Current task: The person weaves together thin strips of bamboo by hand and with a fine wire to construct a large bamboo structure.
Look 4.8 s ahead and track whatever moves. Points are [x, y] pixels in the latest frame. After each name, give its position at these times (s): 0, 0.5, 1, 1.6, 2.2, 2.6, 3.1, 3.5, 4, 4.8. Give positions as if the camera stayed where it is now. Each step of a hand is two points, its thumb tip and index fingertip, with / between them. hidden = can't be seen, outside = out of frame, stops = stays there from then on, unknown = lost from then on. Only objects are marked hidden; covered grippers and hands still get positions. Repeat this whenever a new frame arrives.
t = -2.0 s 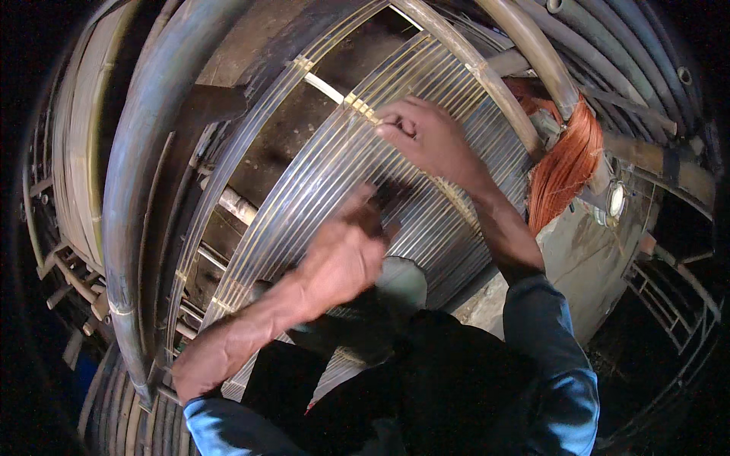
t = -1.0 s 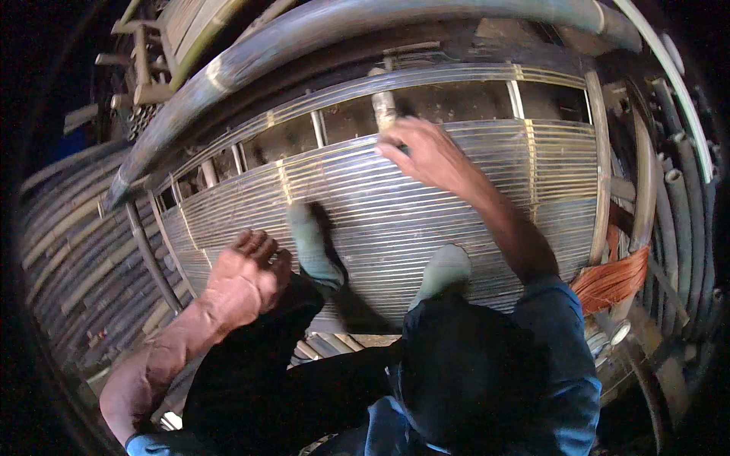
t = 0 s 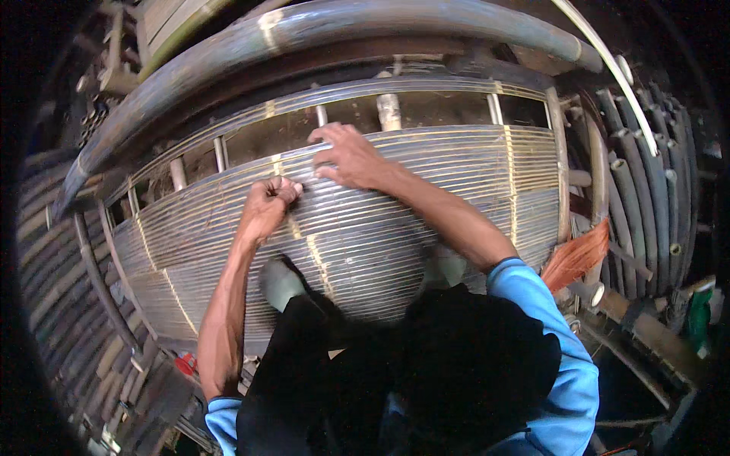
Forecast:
thin orange thread: hidden [336, 191] [331, 191] [259, 177] [328, 128] [337, 131] [330, 152] [321, 155] [278, 197] hidden
left hand: [295, 187]/[293, 197] [226, 198]/[227, 204] [272, 181]/[260, 158] [241, 152]/[259, 138] [251, 143]/[253, 144] [324, 127]/[323, 134] [333, 132]/[340, 114] [298, 174]/[304, 174] [252, 195]/[262, 201] [179, 61]/[197, 30]
right hand: [319, 173]/[316, 164] [333, 162]/[326, 159] [320, 158]/[325, 153] [261, 185]/[274, 175] [347, 102]/[348, 97] [339, 131]/[339, 123] [343, 130]/[350, 129] [335, 121]/[342, 116] [297, 198]/[305, 188] [466, 245]/[478, 240]

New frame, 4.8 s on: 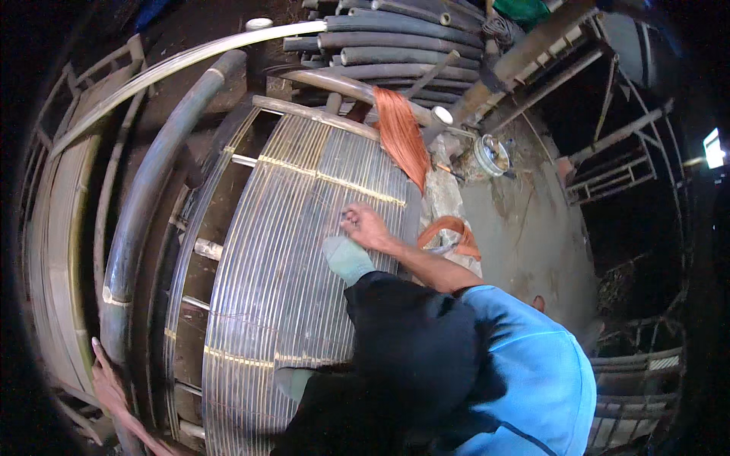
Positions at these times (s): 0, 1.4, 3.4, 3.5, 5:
bundle of orange thread: [401, 137] [410, 148] [431, 164] [427, 164] [424, 158]
left hand: [102, 371]/[86, 343] [92, 353]/[81, 327] [365, 186]/[365, 190] [365, 186]/[366, 190] [393, 191]/[394, 195]
right hand: [340, 227]/[341, 214] [408, 205]/[413, 201] [417, 243]/[421, 237] [417, 243]/[421, 237] [428, 248]/[430, 242]

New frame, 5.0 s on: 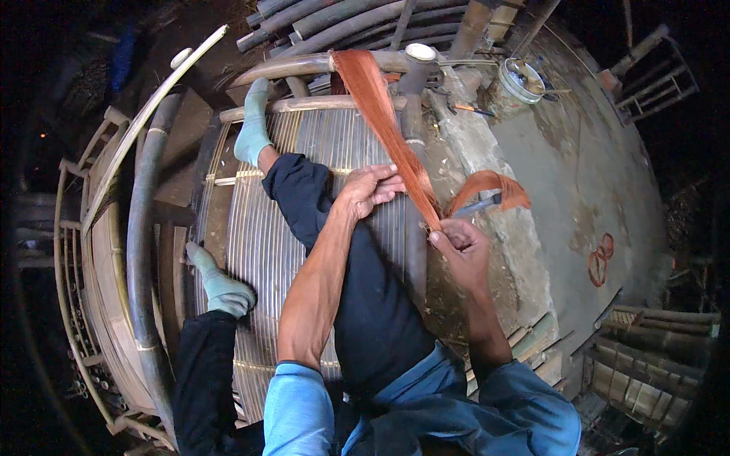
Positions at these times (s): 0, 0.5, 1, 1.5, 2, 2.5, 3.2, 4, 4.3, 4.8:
bundle of orange thread: [388, 128] [383, 130] [383, 132] [394, 133] [396, 154] [396, 154] [363, 114] [381, 124] stops
long thin orange thread: hidden hidden [417, 208] [414, 211] [388, 217] [365, 282] [435, 238] hidden hidden [336, 308]
left hand: [389, 166]/[394, 168] [404, 180]/[407, 188] [392, 184]/[396, 190] [390, 190]/[396, 186] [361, 188]/[350, 164] [345, 229]/[351, 235] [379, 241]/[367, 172] unknown
right hand: [434, 235]/[437, 226] [434, 234]/[437, 225] [441, 229]/[444, 221] [425, 231]/[434, 214] [408, 232]/[408, 223] [388, 287]/[393, 280] [460, 240]/[457, 238] [575, 194]/[572, 197] [604, 179]/[596, 192] [406, 160]/[403, 157]

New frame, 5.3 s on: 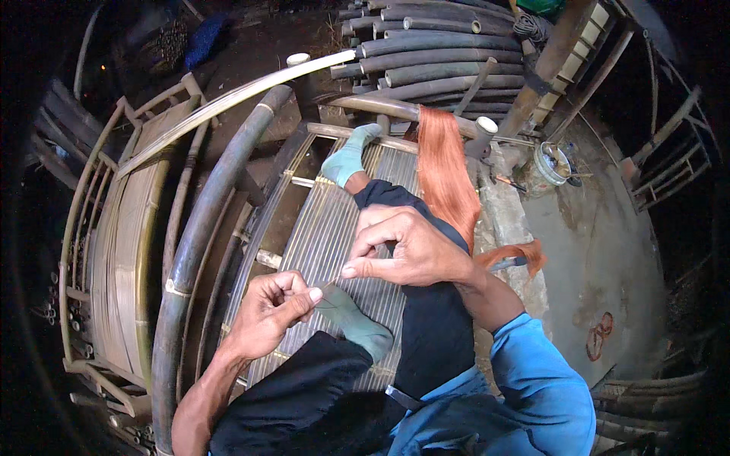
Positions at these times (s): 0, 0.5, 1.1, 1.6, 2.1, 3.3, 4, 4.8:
long thin orange thread: [332, 283] [349, 285] [340, 284] [399, 228] [329, 207] hidden [267, 167] [304, 190]
left hand: [319, 292]/[306, 313] [330, 295]/[320, 314] [330, 282]/[321, 300] [259, 289]/[252, 300] [315, 206]/[285, 214] [303, 412]/[297, 414] [312, 433]/[299, 435] [283, 224]/[284, 234]
right hand: [352, 275]/[362, 267] [412, 233]/[398, 250] [358, 297]/[351, 299] [579, 161]/[580, 157] [360, 230]/[350, 231] [357, 26]/[367, 28] [269, 155]/[274, 152] [329, 153]/[330, 157]

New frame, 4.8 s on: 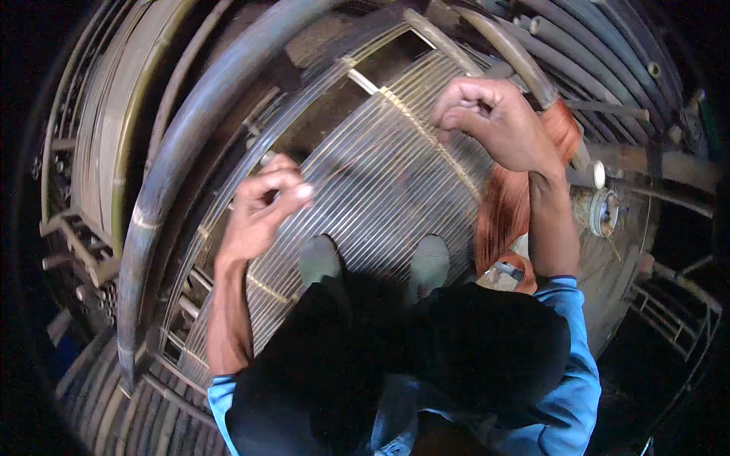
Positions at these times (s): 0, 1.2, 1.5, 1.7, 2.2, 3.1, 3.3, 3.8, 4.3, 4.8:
long thin orange thread: [365, 154] [363, 169] [353, 169] [351, 171] [349, 176] [348, 191] [337, 184] [345, 188] [348, 190] [340, 188]
thin orange thread: hidden hidden hidden hidden hidden [408, 187] [408, 187] [412, 187] [412, 175] [418, 158]
left hand: [307, 189]/[304, 198] [330, 162]/[332, 147] [341, 167]/[348, 163] [344, 165]/[352, 164] [340, 166]/[347, 167] [343, 188]/[349, 196] [334, 181]/[340, 186] [342, 186]/[345, 189] [345, 187]/[349, 192] [335, 187]/[341, 192]
right hand: [440, 119]/[436, 124] [426, 163]/[424, 152] [363, 168]/[363, 161] [358, 173]/[360, 166] [352, 180]/[356, 174] [400, 117]/[407, 120] [415, 110]/[411, 117] [404, 136]/[412, 138] [407, 132]/[413, 130] [417, 116]/[423, 120]

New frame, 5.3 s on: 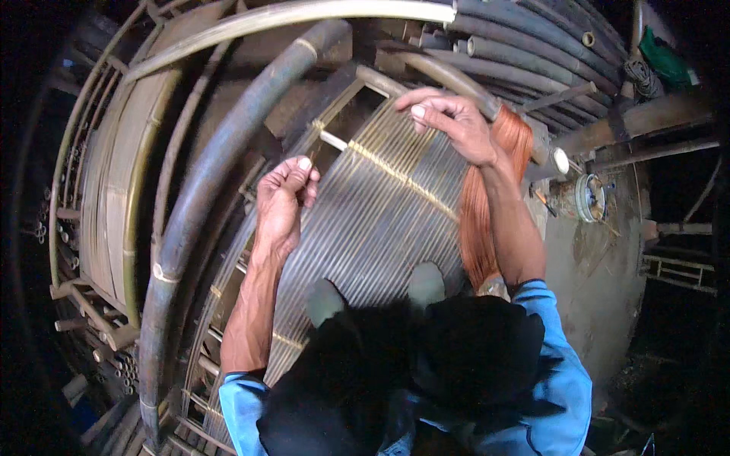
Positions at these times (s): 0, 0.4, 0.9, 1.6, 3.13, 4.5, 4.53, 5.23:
long thin orange thread: [310, 160] [300, 112] [296, 79] [304, 45] [341, 87] [337, 113] [338, 111] [326, 121]
thin orange thread: [408, 116] [336, 101] [281, 60] outside [274, 99] [340, 109] [343, 104] [349, 107]
left hand: [305, 162]/[312, 168] [290, 112]/[302, 111] [283, 75]/[304, 77] [295, 43]/[316, 44] [335, 86]/[337, 79] [334, 119]/[319, 89] [333, 119]/[317, 89] [327, 127]/[330, 112]
right hand: [419, 111]/[421, 128] [351, 101]/[341, 90] [318, 82]/[311, 80] [316, 39]/[331, 8] [358, 78]/[361, 66] [346, 110]/[342, 106] [346, 110]/[341, 106] [338, 114]/[335, 106]

